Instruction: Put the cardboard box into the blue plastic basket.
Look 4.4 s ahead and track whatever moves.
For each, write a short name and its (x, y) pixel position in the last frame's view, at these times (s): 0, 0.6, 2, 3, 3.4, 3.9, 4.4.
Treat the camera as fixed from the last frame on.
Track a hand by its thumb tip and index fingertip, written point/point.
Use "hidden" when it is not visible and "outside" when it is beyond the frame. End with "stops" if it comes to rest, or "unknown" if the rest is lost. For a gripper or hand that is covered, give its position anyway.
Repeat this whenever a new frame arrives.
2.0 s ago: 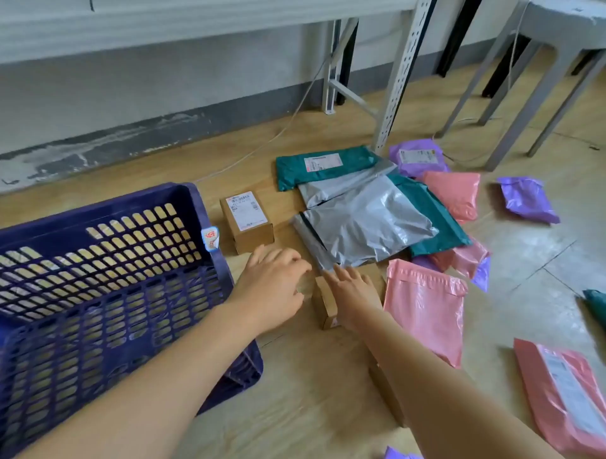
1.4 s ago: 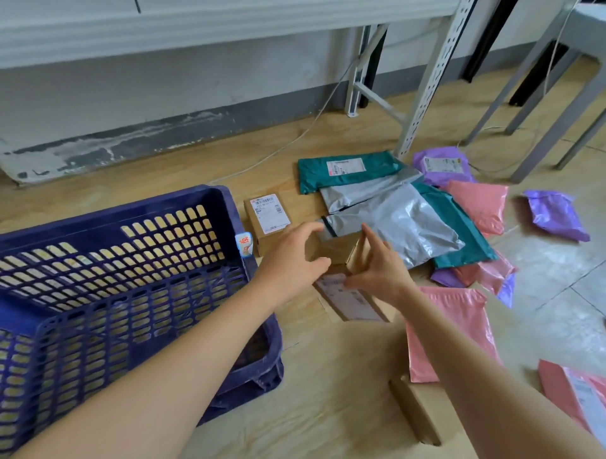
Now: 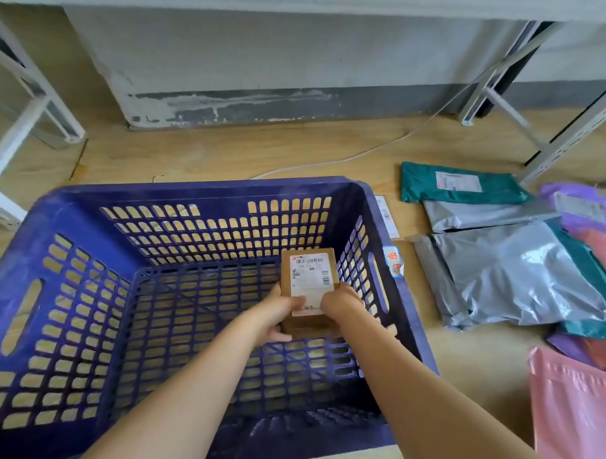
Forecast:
small cardboard box with white label: (310, 291) (318, 284) (324, 286) stops
left hand: (306, 300)/(295, 285) (324, 319)/(304, 292) (603, 427)/outside outside/(540, 439) outside/(518, 428) (471, 441)/(479, 397) (465, 412)/(463, 377)
right hand: (329, 299)/(334, 288) (328, 298)/(343, 277) outside/(602, 419) outside/(566, 454) outside outside/(518, 410) (510, 454)/(536, 388)

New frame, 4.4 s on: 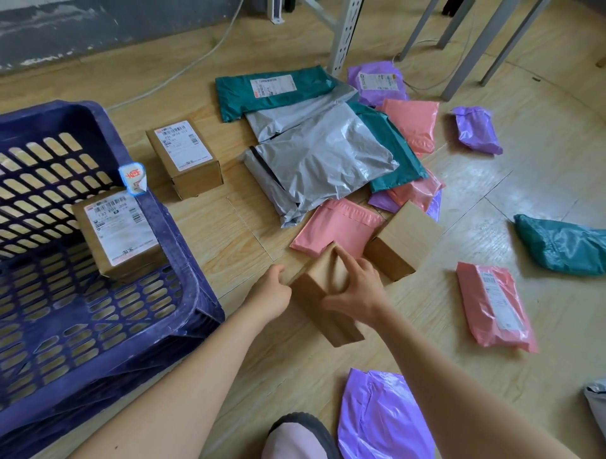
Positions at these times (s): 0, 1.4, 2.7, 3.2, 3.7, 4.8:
cardboard box with red-marked white label: (328, 294) outside outside outside (88, 315) (137, 306)
left hand: (284, 286)/(285, 260) outside outside outside (60, 321)/(80, 309) (99, 292)/(112, 263)
right hand: (318, 300)/(334, 242) (25, 109)/(97, 147) outside outside/(10, 221) (103, 289)/(123, 280) (114, 258)/(116, 246)

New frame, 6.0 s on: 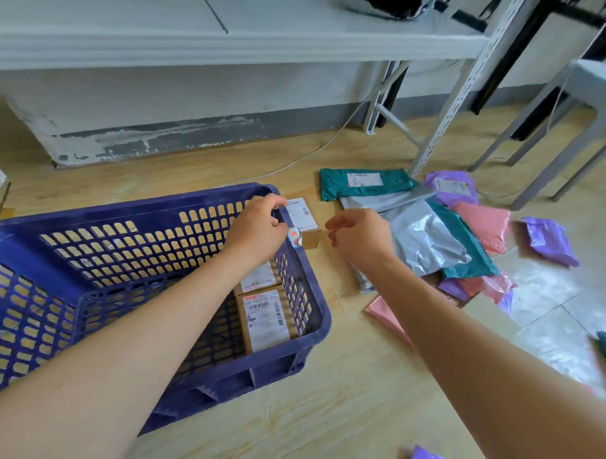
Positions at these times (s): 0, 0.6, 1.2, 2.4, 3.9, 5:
taller brown cardboard box: (490, 317) (490, 317) (483, 323) (474, 300) (254, 224) (234, 221)
left hand: (283, 221)/(290, 198) (441, 260)/(448, 243) (446, 299)/(447, 276) (429, 284)/(423, 271) (224, 188)/(233, 221) (205, 214)/(217, 219)
right hand: (343, 233)/(325, 226) (503, 277)/(478, 259) (474, 312)/(501, 307) (488, 277)/(493, 278) (291, 213)/(282, 213) (250, 219)/(259, 221)

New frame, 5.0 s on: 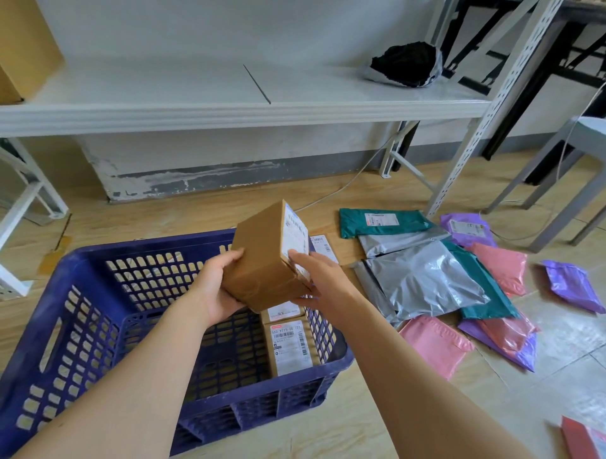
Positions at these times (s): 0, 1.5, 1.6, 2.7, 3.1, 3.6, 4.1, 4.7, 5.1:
taller brown cardboard box: (270, 256) (277, 267) (277, 267) (282, 268) stops
cardboard box with barcode label: (323, 249) (323, 249) (323, 249) (323, 249) (323, 249) (320, 253) (336, 248) (368, 229) (357, 235)
left hand: (248, 251)/(256, 255) (269, 296)/(274, 282) (269, 291)/(274, 282) (333, 221)/(333, 207) (326, 231)/(326, 223) (315, 230)/(315, 227) (326, 224)/(328, 215) (345, 219)/(336, 204) (332, 221)/(312, 216)
right hand: (286, 256)/(291, 257) (286, 293)/(286, 270) (287, 291)/(285, 273) (370, 228)/(358, 219) (341, 247)/(343, 237) (306, 267)/(325, 247) (323, 261)/(346, 239) (354, 246)/(386, 214) (346, 255)/(380, 212)

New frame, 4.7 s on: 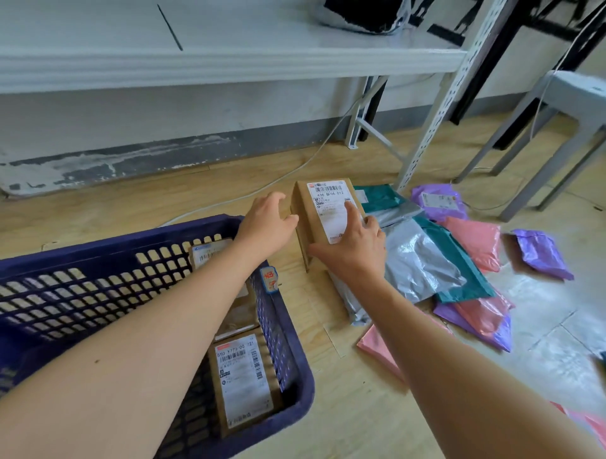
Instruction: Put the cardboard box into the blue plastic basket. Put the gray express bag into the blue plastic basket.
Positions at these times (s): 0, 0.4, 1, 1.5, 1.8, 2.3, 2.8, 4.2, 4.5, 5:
cardboard box with barcode label: (328, 220) (303, 244) (199, 358) (219, 361) (216, 372) (224, 378) (228, 380) (277, 388) stops
left hand: (296, 210)/(284, 188) (266, 223)/(243, 213) (205, 332)/(202, 323) (212, 360)/(218, 342) (200, 361)/(199, 348) (218, 389)/(219, 361) (210, 412)/(219, 381) (468, 432)/(474, 399) (433, 450)/(442, 421) outside/(469, 431)
right hand: (310, 245)/(350, 198) (285, 278)/(337, 203) (169, 406)/(230, 302) (201, 378)/(240, 329) (229, 370)/(241, 330) (242, 385)/(248, 360) (242, 387)/(243, 394) (546, 442)/(515, 415) outside/(464, 442) outside

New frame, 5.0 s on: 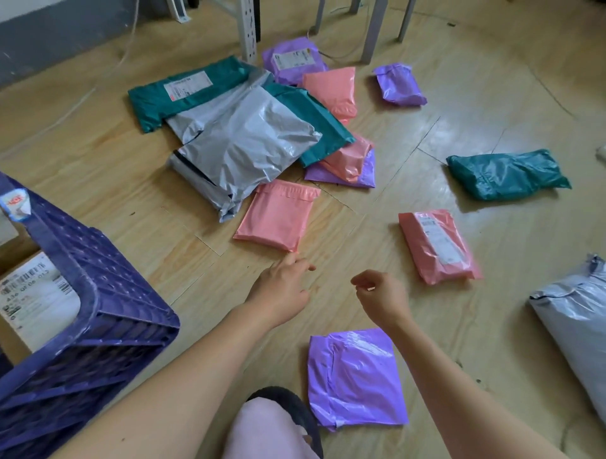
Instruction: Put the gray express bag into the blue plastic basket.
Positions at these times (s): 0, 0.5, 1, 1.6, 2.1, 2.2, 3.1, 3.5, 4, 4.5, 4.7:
light gray express bag: (576, 326) (576, 326) (576, 326) outside outside outside (546, 124) outside hidden hidden outside
left hand: (307, 286)/(315, 262) (437, 262)/(449, 236) (414, 267)/(424, 238) (501, 282)/(513, 256) (470, 280)/(480, 252) (462, 274)/(470, 243) (357, 185)/(299, 130) (119, 199)/(59, 117) unknown
right hand: (364, 288)/(351, 281) (479, 294)/(463, 282) (497, 282)/(484, 270) (561, 325)/(552, 309) (510, 310)/(541, 300) (499, 298)/(528, 285) (531, 53)/outside unknown

